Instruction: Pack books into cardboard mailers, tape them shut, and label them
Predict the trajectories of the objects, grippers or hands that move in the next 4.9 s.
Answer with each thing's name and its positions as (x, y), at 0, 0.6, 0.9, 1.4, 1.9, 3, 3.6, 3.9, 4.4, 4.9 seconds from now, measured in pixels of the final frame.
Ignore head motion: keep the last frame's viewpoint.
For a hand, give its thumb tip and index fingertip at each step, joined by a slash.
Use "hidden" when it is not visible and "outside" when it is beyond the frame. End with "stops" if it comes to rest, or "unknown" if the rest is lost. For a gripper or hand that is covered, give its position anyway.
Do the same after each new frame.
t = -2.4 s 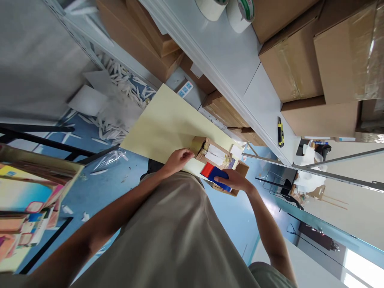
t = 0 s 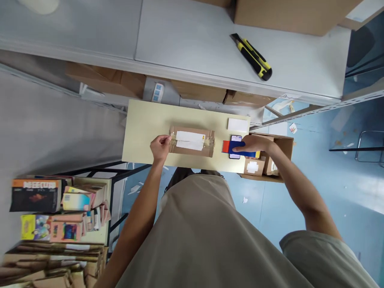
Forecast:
orange and blue tape dispenser: (240, 148) (227, 147) (230, 147) (226, 118) (195, 34) (197, 38) stops
small brown cardboard mailer: (191, 142) (191, 142) (191, 142) (191, 142) (191, 142) (193, 143) (194, 129) (191, 130) stops
left hand: (170, 137)/(169, 137) (170, 137)/(169, 137) (170, 137)/(169, 138) (203, 124)/(203, 113) (193, 75)/(188, 40) (173, 139)/(174, 144) (173, 143)/(173, 140) (171, 146)/(167, 138) (227, 134)/(227, 125) (228, 133)/(228, 126)
right hand: (230, 153)/(246, 154) (223, 150)/(229, 148) (222, 150)/(229, 148) (218, 124)/(229, 121) (188, 38)/(197, 32) (211, 143)/(212, 138) (215, 142)/(213, 140) (216, 144)/(213, 141) (243, 130)/(244, 130) (242, 131)/(243, 130)

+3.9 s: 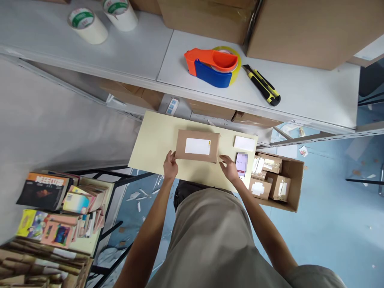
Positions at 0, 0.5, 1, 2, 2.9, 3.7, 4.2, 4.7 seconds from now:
white adhesive label: (244, 143) (244, 143) (244, 143) (245, 142) (260, 144) (240, 154) (204, 152) (165, 160)
left hand: (176, 157)/(174, 149) (234, 151)/(234, 143) (235, 150)/(235, 143) unknown
right hand: (221, 160)/(218, 157) (250, 149)/(251, 149) (249, 150)/(250, 148) (253, 147)/(253, 145) (271, 144)/(265, 150) (255, 150)/(253, 161) (220, 147)/(223, 159) (177, 158)/(182, 166)

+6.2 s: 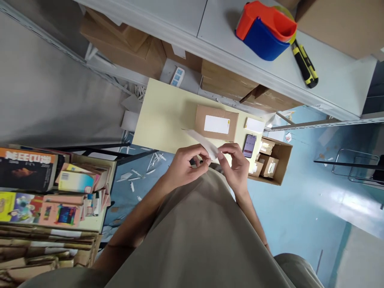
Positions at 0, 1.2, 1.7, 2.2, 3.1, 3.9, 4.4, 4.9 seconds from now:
white adhesive label: (204, 144) (235, 150) (202, 140) (185, 133) (218, 135) (220, 136) (217, 126) (216, 124)
left hand: (210, 159)/(210, 163) (202, 148)/(201, 149) unknown
right hand: (218, 153)/(218, 150) (249, 150)/(247, 154) (209, 143)/(210, 148) (201, 139)/(200, 146) (227, 152)/(225, 150) (233, 140)/(231, 144) (230, 125)/(228, 131) (228, 125)/(226, 129)

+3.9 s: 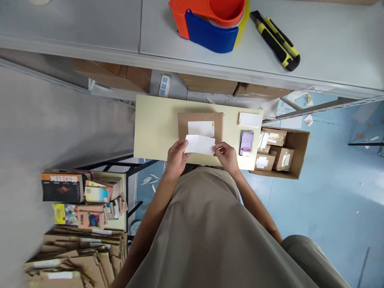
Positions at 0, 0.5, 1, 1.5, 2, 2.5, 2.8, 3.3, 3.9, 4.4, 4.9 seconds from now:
white adhesive label: (200, 145) (200, 132) stops
left hand: (187, 141)/(186, 142) (189, 128)/(187, 131) (190, 125)/(189, 128) (189, 127)/(189, 128) (189, 127)/(189, 128) (189, 127)/(190, 128) (190, 128)/(190, 129) (189, 129)/(190, 129) (190, 135)/(188, 128) (191, 138)/(188, 129) (189, 139)/(187, 131)
right hand: (213, 146)/(214, 150) (213, 128)/(214, 134) (215, 128)/(215, 131) (213, 132)/(214, 135) (211, 124)/(212, 126) (203, 123)/(203, 125) (198, 134)/(200, 135) (194, 135)/(196, 136) (190, 122)/(196, 130) (192, 134)/(197, 134) (195, 136)/(202, 141)

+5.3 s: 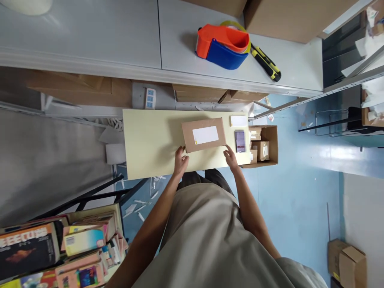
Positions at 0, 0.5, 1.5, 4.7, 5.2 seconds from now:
small brown cardboard mailer: (204, 134) (215, 158) (288, 163) (273, 127) (270, 132)
left hand: (188, 155)/(185, 145) (198, 160)/(197, 161) (286, 170)/(278, 168) (272, 133)/(268, 130) (273, 149)/(273, 148)
right hand: (223, 148)/(224, 143) (236, 158)/(232, 146) (302, 159)/(298, 155) (282, 133)/(278, 131) (279, 146)/(275, 148)

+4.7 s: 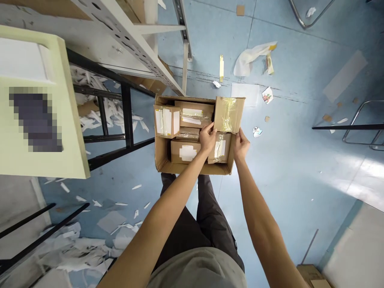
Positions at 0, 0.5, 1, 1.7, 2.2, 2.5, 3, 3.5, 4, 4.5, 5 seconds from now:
small brown cardboard mailer: (229, 115) (225, 126) stops
left hand: (217, 127)/(214, 121) (198, 162)/(196, 159) outside unknown
right hand: (238, 133)/(238, 127) (213, 159)/(212, 159) (8, 259)/(48, 237) unknown

